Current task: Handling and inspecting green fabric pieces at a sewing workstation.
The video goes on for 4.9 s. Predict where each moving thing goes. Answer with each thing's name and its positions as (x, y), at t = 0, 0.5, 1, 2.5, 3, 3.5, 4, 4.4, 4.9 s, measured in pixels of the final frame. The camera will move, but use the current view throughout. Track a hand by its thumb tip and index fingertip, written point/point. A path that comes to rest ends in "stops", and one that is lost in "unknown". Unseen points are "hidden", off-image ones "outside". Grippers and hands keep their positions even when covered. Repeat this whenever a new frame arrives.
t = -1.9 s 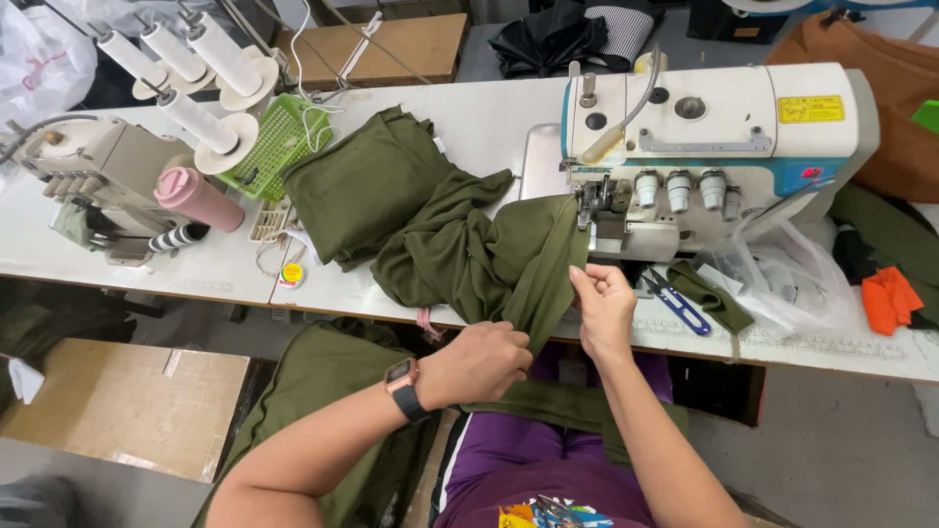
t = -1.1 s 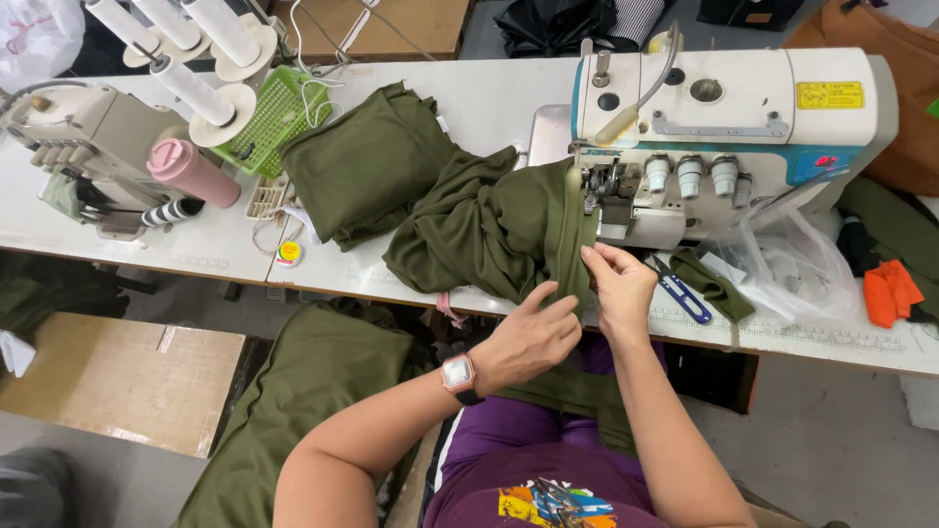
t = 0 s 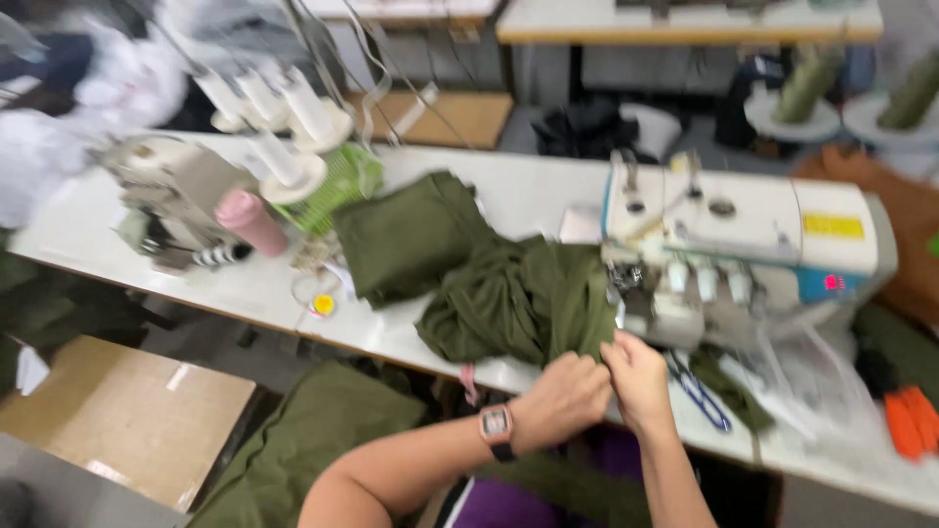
olive green garment: (516, 301) (513, 303) (515, 306) (519, 304) (522, 292) (515, 284) (523, 282) stops
left hand: (604, 393)/(599, 396) (583, 380)/(577, 391) (588, 373)/(581, 384) (599, 363)/(578, 366) (581, 349)/(580, 357) (590, 328)/(586, 340) (613, 325)/(608, 327) (604, 364)/(612, 372) (612, 365)/(617, 362)
right hand: (605, 347)/(606, 350) (615, 337)/(607, 332) (614, 335)/(612, 335) (623, 330)/(624, 330) (623, 316)/(624, 315) (616, 318)/(613, 317) (610, 329)/(608, 321) (629, 324)/(629, 318) (628, 336)/(622, 326)

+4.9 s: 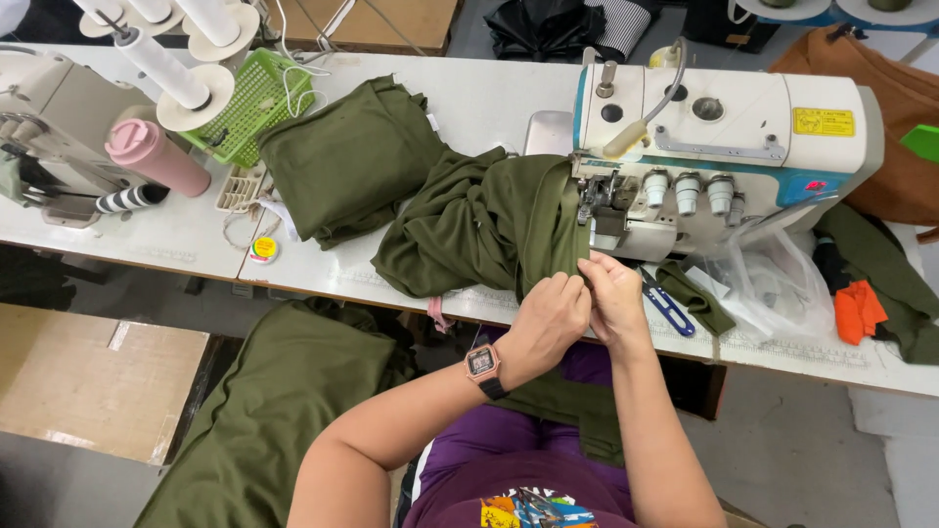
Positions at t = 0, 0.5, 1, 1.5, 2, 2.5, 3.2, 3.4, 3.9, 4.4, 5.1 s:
olive green garment: (477, 223) (478, 218) (478, 218) (478, 212) (484, 211) (479, 214) (462, 225) (457, 224) (465, 218) (448, 213) (467, 242)
blue thread snips: (666, 305) (666, 305) (666, 305) (666, 305) (666, 305) (666, 305) (667, 305) (653, 281) (590, 219) (647, 282) (666, 307)
left hand: (571, 303)/(576, 300) (586, 273)/(585, 281) (571, 284)/(572, 291) (582, 262)/(581, 269) (576, 252)/(579, 248) (575, 244)/(580, 244) (567, 214)/(575, 212) (556, 211)/(559, 217) (561, 213)/(561, 212) (518, 253)/(502, 248) (493, 325)/(498, 329)
right hand: (586, 266)/(581, 256) (602, 255)/(577, 264) (581, 258)/(578, 255) (598, 256)/(581, 262) (604, 256)/(571, 254) (623, 284)/(613, 278) (683, 314)/(675, 313) (639, 293)/(658, 264) (593, 239)/(604, 218) (647, 293)/(661, 274) (524, 295)/(538, 298)

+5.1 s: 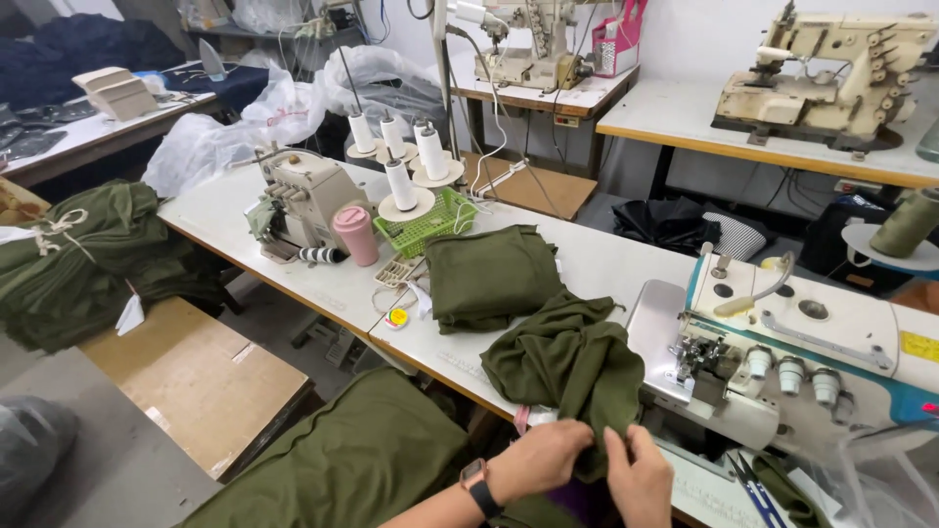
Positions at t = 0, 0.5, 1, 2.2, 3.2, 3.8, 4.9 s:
olive green garment: (569, 367) (558, 366) (556, 363) (581, 380) (618, 407) (593, 356) (567, 352)
left hand: (575, 449)/(579, 455) (588, 431)/(588, 433) (550, 419)/(547, 412) (550, 383)/(571, 350) (555, 385)/(573, 364) (536, 262)/(543, 232) (578, 365)/(587, 368)
right hand: (608, 436)/(621, 445) (596, 465)/(590, 465) (562, 438)/(555, 432) (574, 514)/(573, 494) (779, 468)/(833, 454) (699, 462)/(686, 467) (677, 419)/(674, 417)

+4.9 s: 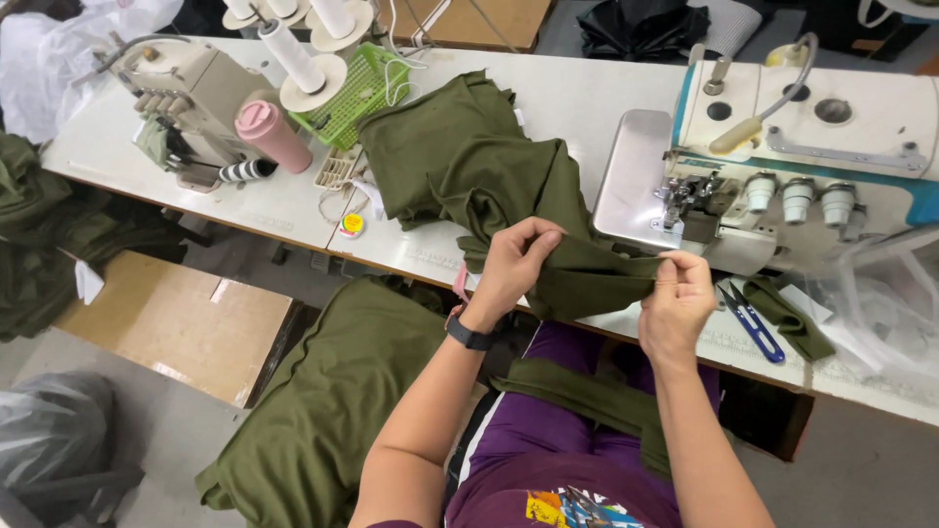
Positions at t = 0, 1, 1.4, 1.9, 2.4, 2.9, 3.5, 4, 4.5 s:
small green fabric cuff: (789, 318) (784, 318) (792, 298) (654, 378) (612, 345) (630, 391) (620, 382) (632, 330) (627, 333)
left hand: (555, 231)/(565, 233) (586, 265)/(592, 254) (647, 324)/(647, 290) (640, 320)/(638, 379) (614, 307)/(630, 313) (644, 373)/(636, 378) (629, 357)/(625, 358) (609, 309)/(610, 295) (603, 327)/(601, 314)
right hand: (671, 262)/(667, 260) (804, 342)/(812, 338) (799, 318)/(792, 288) (686, 351)/(671, 344) (613, 368)/(609, 359) (635, 348)/(619, 340) (630, 358)/(630, 341) (660, 320)/(649, 310) (652, 320)/(645, 310)

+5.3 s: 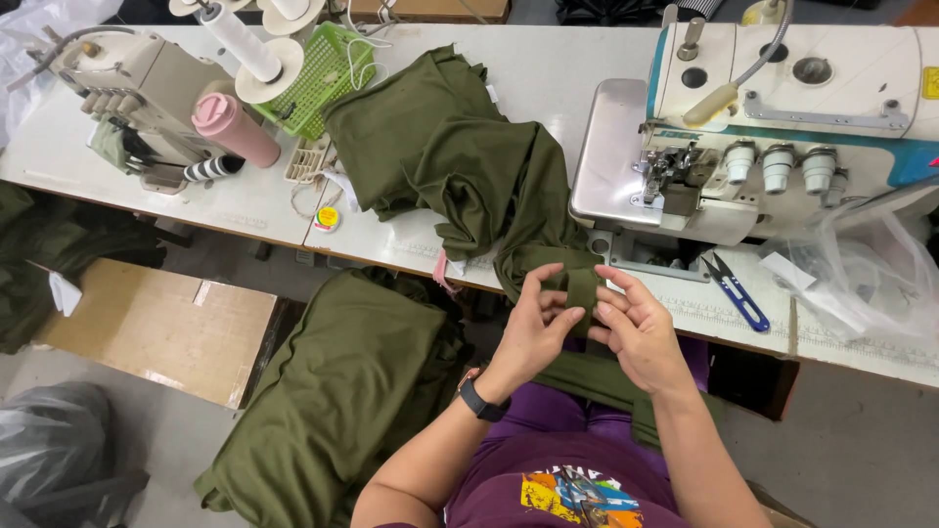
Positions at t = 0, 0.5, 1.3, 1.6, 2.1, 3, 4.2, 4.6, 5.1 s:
olive green garment: (496, 188) (496, 188) (496, 188) (496, 188) (496, 188) (492, 187) (518, 172) (511, 161) (511, 156)
small green fabric cuff: (578, 289) (569, 300) (557, 299) (558, 298) (557, 318) (558, 287) (633, 207) stops
left hand: (580, 310)/(561, 267) (556, 317)/(563, 280) (532, 301)/(552, 292) (525, 291)/(548, 283) (553, 319)/(545, 306) (553, 269)/(550, 268) (627, 206)/(629, 205) (619, 209)/(623, 206) (621, 199)/(630, 194)
right hand: (603, 307)/(600, 269) (589, 306)/(584, 266) (581, 297)/(571, 284) (588, 297)/(573, 283) (563, 311)/(563, 306) (563, 271)/(566, 266) (645, 206)/(643, 207) (646, 211)/(642, 213) (643, 206)/(646, 207)

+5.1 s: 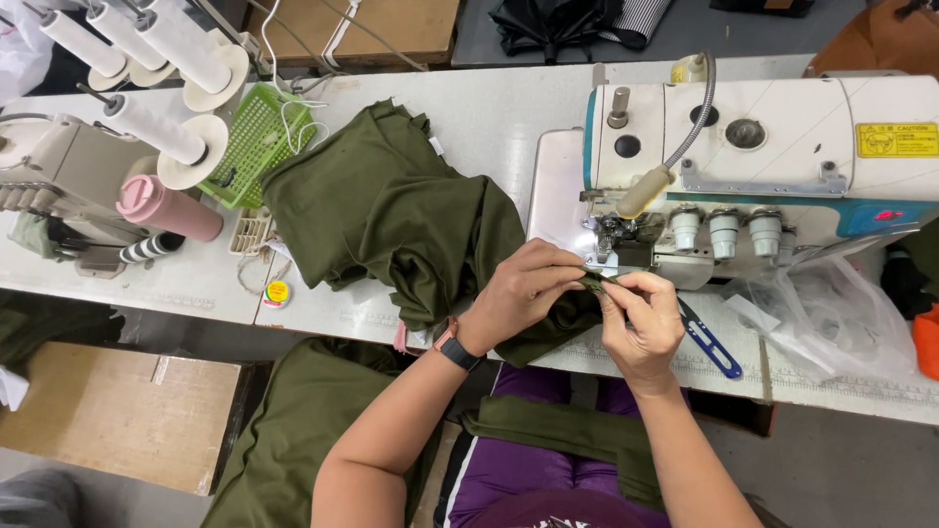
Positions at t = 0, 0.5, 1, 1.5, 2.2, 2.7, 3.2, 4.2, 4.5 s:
olive green garment: (458, 246) (458, 239) (452, 246) (453, 262) (468, 264) (463, 255) (467, 256) (456, 273) (446, 276)
small green fabric cuff: (591, 283) (591, 284) (593, 294) (575, 309) (592, 304) (591, 277) (596, 270) (584, 284) (560, 256)
left hand: (580, 280)/(588, 275) (578, 277)/(583, 274) (579, 287)/(580, 290) (564, 310)/(572, 314) (583, 268)/(582, 248) (591, 214)/(580, 191) (585, 284)/(601, 277) (509, 273)/(532, 266) (517, 312)/(526, 303)
right hand: (604, 281)/(607, 283) (606, 280)/(605, 287) (604, 289)/(606, 300) (604, 311)/(604, 330) (601, 316)/(603, 324) (605, 264)/(618, 275) (608, 281)/(613, 278) (615, 296)/(620, 291) (535, 302)/(554, 290)

